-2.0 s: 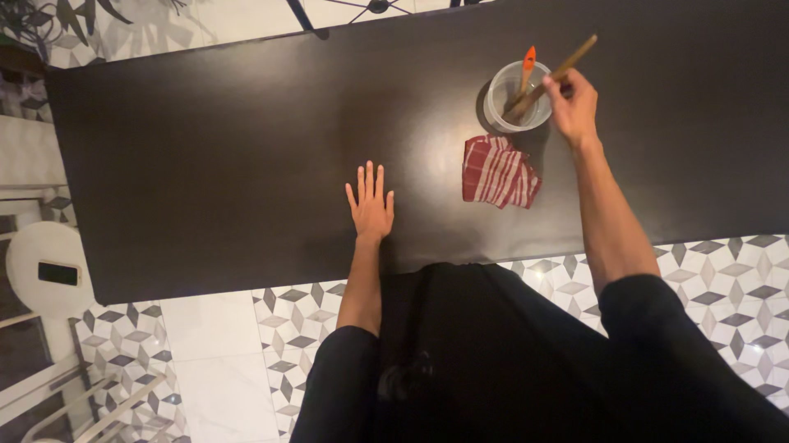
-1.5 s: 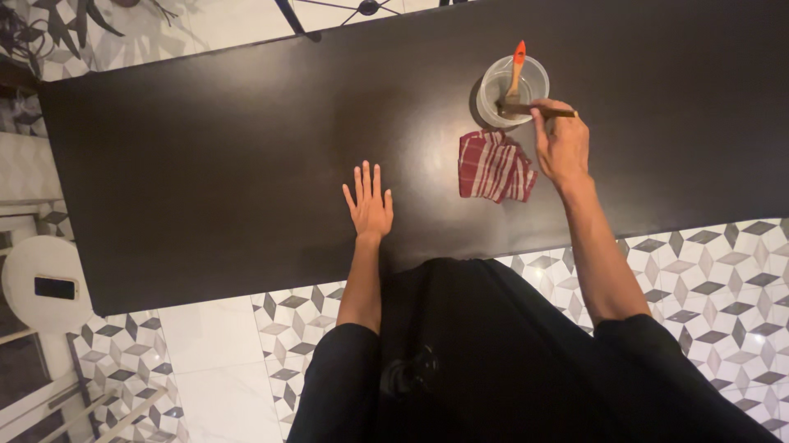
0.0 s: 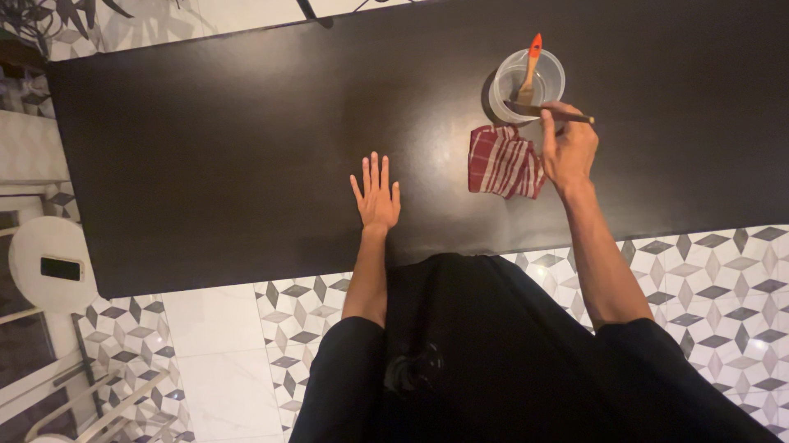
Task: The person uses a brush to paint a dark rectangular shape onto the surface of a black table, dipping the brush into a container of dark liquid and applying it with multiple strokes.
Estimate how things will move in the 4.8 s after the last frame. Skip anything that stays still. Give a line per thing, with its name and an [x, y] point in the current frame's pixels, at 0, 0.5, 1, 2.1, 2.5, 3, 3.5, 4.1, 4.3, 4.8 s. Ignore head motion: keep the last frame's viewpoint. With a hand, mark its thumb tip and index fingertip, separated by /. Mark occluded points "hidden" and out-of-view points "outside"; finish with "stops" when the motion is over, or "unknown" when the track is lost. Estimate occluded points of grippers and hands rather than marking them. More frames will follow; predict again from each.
long thin wooden paintbrush: [549, 113] [545, 113] [545, 120] [428, 227] [405, 218] [404, 214] [412, 258] [421, 283] [423, 283] [452, 276]
left hand: [395, 184]/[383, 158] [395, 184]/[382, 158] [395, 187]/[383, 160] [363, 227]/[346, 199] stops
right hand: [547, 111]/[547, 105] [542, 113]/[544, 107] [545, 118]/[546, 112] [430, 233]/[430, 223] [405, 223]/[403, 213] [403, 220]/[401, 210] [414, 263]/[413, 256] [424, 288]/[422, 279] [425, 287]/[424, 279] [453, 283]/[452, 273]

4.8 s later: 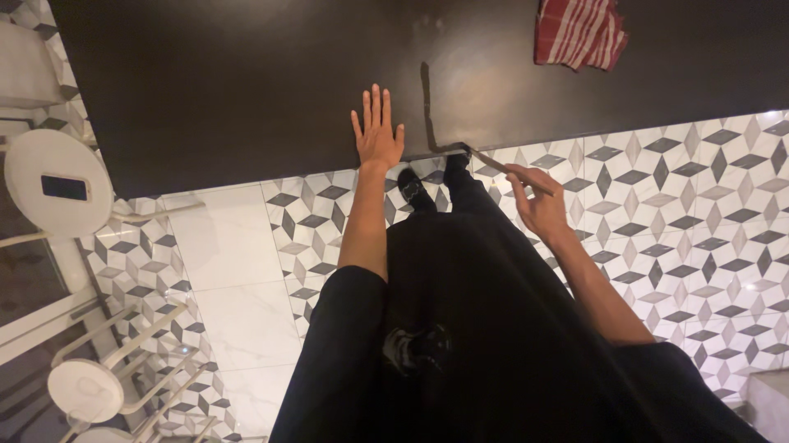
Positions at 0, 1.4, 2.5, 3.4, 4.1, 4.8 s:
long thin wooden paintbrush: [508, 170] [544, 116] [510, 89] [452, 98] [452, 96] [461, 107]
left hand: [402, 127]/[385, 89] [404, 128]/[387, 91] [402, 126]/[385, 90] [405, 126]/[386, 88] [458, 110]/[442, 88] [473, 96]/[466, 105]
right hand: [510, 177]/[508, 167] [547, 123]/[549, 117] [509, 92]/[507, 83] [452, 101]/[451, 91] [453, 106]/[453, 89] [522, 91]/[525, 64]

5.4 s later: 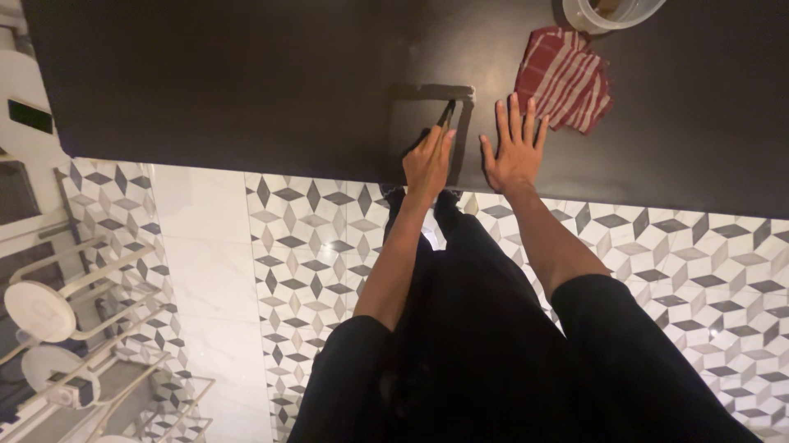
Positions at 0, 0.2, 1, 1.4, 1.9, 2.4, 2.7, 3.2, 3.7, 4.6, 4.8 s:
long thin wooden paintbrush: [441, 130] [447, 129] [454, 132] [434, 134] [426, 132] [416, 133] [393, 135] [392, 136] [426, 161] [445, 159] [445, 157]
left hand: [451, 134]/[446, 136] [455, 133]/[449, 136] [460, 139]/[456, 143] [444, 139]/[440, 143] [435, 134]/[432, 142] [423, 138]/[420, 139] [401, 135]/[400, 141] [398, 134]/[395, 141] [436, 145]/[428, 147] [352, 120]/[334, 91] [353, 121]/[335, 89]
right hand: [482, 137]/[502, 99] [482, 136]/[500, 98] [481, 137]/[500, 99] [481, 137]/[500, 99] [480, 136]/[498, 99] [480, 135]/[499, 98] [480, 135]/[499, 97] [480, 133]/[498, 95] [447, 155]/[457, 126] [431, 125]/[441, 121] [432, 126]/[439, 129]

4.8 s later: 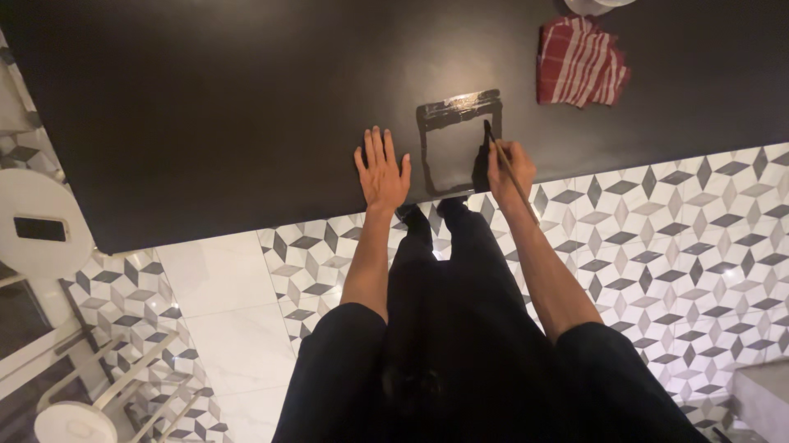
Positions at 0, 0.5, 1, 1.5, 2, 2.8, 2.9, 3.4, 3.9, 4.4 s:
long thin wooden paintbrush: [510, 171] [497, 176] [480, 184] [468, 182] [481, 175] [489, 173] [474, 179] [459, 185] [463, 183] [467, 183]
right hand: [493, 145]/[499, 146] [483, 145]/[489, 147] [468, 154]/[473, 154] [459, 155]/[465, 156] [470, 146]/[476, 147] [478, 146]/[482, 146] [463, 151]/[468, 152] [447, 158]/[452, 158] [449, 155]/[455, 157] [453, 154]/[457, 155]

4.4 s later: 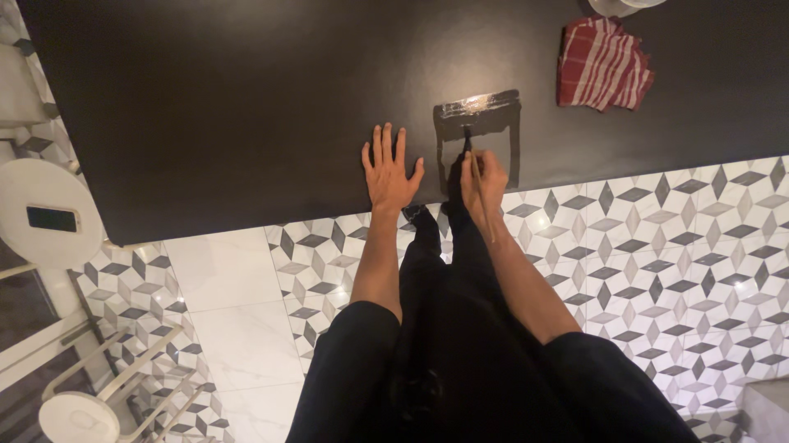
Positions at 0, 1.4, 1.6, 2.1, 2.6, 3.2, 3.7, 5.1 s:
long thin wooden paintbrush: [478, 185] [503, 162] [508, 159] [482, 158] [468, 162] [464, 167] [502, 158] [482, 188]
left hand: [420, 160]/[400, 129] [419, 161]/[400, 130] [420, 161]/[401, 130] [420, 161]/[401, 130] [420, 161]/[401, 130] [419, 162]/[400, 131] [420, 161]/[401, 130] [500, 164]/[493, 161]
right hand: [465, 155]/[469, 156] [495, 131]/[500, 133] [498, 131]/[501, 131] [472, 129]/[478, 132] [458, 137]/[463, 136] [453, 144]/[458, 143] [489, 131]/[495, 132] [499, 182]/[504, 174]

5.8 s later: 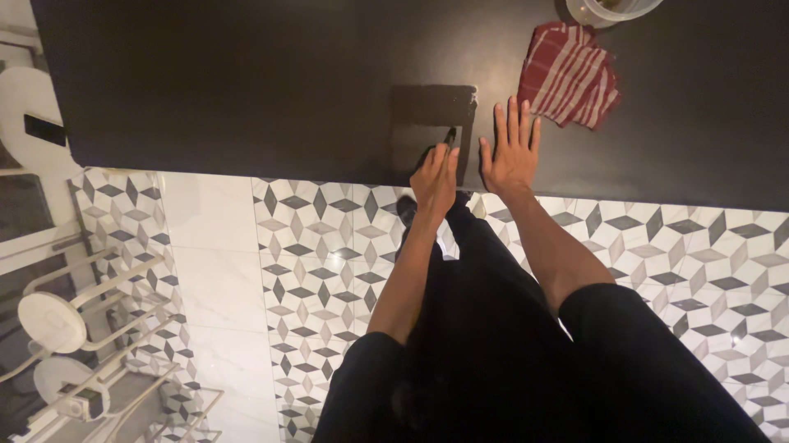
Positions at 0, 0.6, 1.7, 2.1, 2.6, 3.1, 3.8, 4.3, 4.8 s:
long thin wooden paintbrush: [441, 165] [447, 168] [424, 164] [409, 163] [409, 164] [406, 166] [397, 167] [413, 171] [457, 175]
left hand: [454, 152]/[449, 155] [458, 148]/[452, 159] [432, 144]/[431, 153] [416, 145]/[416, 154] [413, 143]/[414, 152] [408, 145]/[407, 150] [400, 143]/[399, 152] [422, 147]/[418, 155] [463, 150]/[453, 154]
right hand: [483, 140]/[501, 105] [481, 137]/[497, 100] [479, 133]/[493, 97] [478, 132]/[492, 96] [477, 131]/[492, 95] [479, 131]/[493, 95] [479, 130]/[493, 95] [479, 132]/[494, 99] [457, 171]/[461, 144]

